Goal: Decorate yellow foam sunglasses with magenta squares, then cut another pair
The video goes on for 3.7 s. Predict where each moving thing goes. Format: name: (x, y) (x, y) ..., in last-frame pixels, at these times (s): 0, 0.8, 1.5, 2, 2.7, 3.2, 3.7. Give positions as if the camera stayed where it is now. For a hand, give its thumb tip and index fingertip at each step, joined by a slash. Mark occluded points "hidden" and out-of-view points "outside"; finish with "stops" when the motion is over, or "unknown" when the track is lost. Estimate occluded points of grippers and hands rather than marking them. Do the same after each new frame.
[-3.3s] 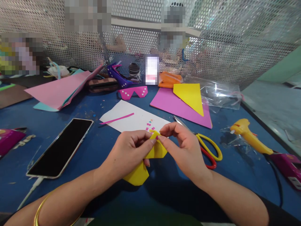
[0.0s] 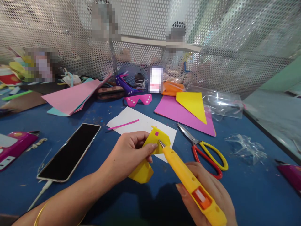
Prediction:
right hand: (179, 183)/(180, 176) (181, 184)/(182, 178) (181, 183)/(182, 179) (181, 182)/(183, 180) (182, 182)/(184, 181) stops

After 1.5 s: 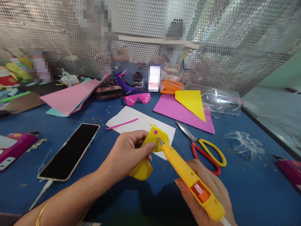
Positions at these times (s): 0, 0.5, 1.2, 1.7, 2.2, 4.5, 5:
yellow hot glue gun: (190, 178) (191, 178) (192, 179) (193, 179) (193, 179) (193, 184) (234, 188)
left hand: (160, 143)/(159, 145) (160, 143)/(159, 146) (160, 143)/(159, 145) (159, 144)/(160, 146) (159, 144)/(161, 146) (158, 146)/(158, 151) (158, 147)/(156, 151)
right hand: (179, 179)/(180, 176) (179, 179)/(181, 176) (179, 178)/(182, 177) (180, 178)/(183, 178) (179, 177)/(183, 178) (182, 182)/(184, 175) (221, 187)/(207, 173)

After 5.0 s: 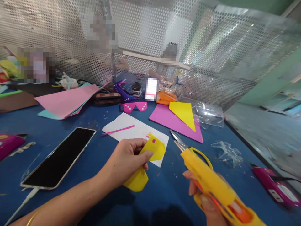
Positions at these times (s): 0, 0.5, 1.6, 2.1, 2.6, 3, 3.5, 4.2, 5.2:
yellow foam sunglasses cutout: (145, 162) (133, 152) (131, 148) (133, 151) (133, 152) (137, 152) (144, 164) (147, 160) (144, 163)
yellow hot glue gun: (216, 186) (244, 147) (237, 155) stops
small magenta foam square: hidden hidden hidden (151, 144) (153, 141) (155, 135) (160, 140) (160, 143) (154, 150)
left hand: (155, 153)/(153, 157) (143, 139)/(136, 137) (142, 136)/(141, 135) (144, 139)/(143, 137) (144, 140)/(142, 137) (147, 141)/(147, 136) (154, 150)/(152, 144) (150, 152)/(149, 153) (152, 151)/(152, 156)
right hand: (207, 188)/(196, 176) (235, 153)/(235, 150) (156, 139)/(153, 139) (151, 139)/(151, 137) (153, 137)/(154, 136) (161, 135)/(162, 141) (159, 140)/(160, 146) (161, 140)/(160, 145) (159, 147)/(158, 148)

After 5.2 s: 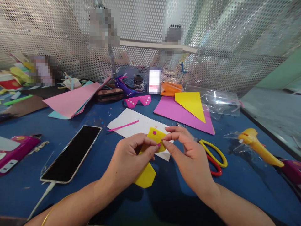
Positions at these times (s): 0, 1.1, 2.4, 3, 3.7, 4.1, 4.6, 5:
yellow foam sunglasses cutout: (150, 158) (151, 159) (150, 165) (151, 165) (150, 167) (149, 165) stops
left hand: (157, 146)/(157, 151) (158, 150)/(161, 156) (164, 148)/(161, 148) (164, 147)/(161, 149) (165, 147)/(161, 152) (163, 145)/(159, 150) (159, 144)/(161, 148) (160, 145)/(160, 151)
right hand: (164, 141)/(163, 143) (164, 145)/(165, 150) (167, 141)/(167, 144) (167, 142)/(167, 145) (167, 144)/(166, 143) (183, 152)/(175, 145) (175, 161)/(165, 157) (170, 165)/(161, 157)

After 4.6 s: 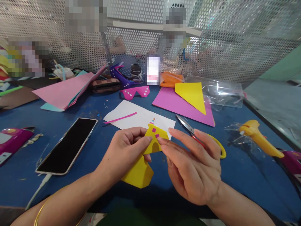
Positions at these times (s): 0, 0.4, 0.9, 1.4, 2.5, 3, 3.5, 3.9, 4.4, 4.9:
yellow foam sunglasses cutout: (144, 156) (145, 155) (145, 156) (146, 156) (142, 147) (142, 148) (144, 144) stops
yellow hot glue gun: (259, 138) (259, 138) (259, 138) (259, 138) (251, 132) (262, 132) (210, 174) (191, 178) stops
small magenta foam square: (157, 136) (157, 136) (158, 138) (158, 137) (152, 125) (151, 126) (152, 126) stops
left hand: (155, 136)/(157, 141) (156, 137)/(156, 143) (159, 139)/(158, 143) (159, 138)/(159, 143) (155, 140)/(151, 133) (154, 140)/(152, 135) (155, 138)/(153, 137) stops
right hand: (172, 153)/(161, 150) (167, 158)/(157, 149) (175, 154)/(164, 140) (175, 153)/(165, 140) (245, 137)/(250, 137) (256, 132)/(268, 128) (201, 188)/(199, 173) (181, 180)/(181, 170) (179, 176)/(179, 166) (180, 175)/(180, 167)

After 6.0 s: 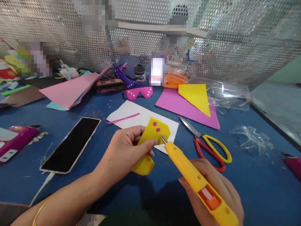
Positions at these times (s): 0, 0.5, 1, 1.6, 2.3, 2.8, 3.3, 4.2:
yellow foam sunglasses cutout: (150, 146) (149, 145) (149, 145) (150, 145) (149, 146) (149, 149) (143, 146) (136, 138)
yellow hot glue gun: (197, 181) (197, 181) (197, 180) (196, 181) (197, 180) (212, 180) (229, 179) (269, 136)
small magenta foam square: (158, 130) (158, 129) (158, 129) (157, 129) (157, 129) (158, 132) (152, 125) (143, 117)
left hand: (161, 141)/(159, 140) (161, 141)/(158, 140) (160, 141)/(158, 140) (160, 140)/(158, 139) (161, 140)/(158, 139) (162, 142)/(158, 143) (156, 136)/(152, 137) (149, 127)/(144, 124)

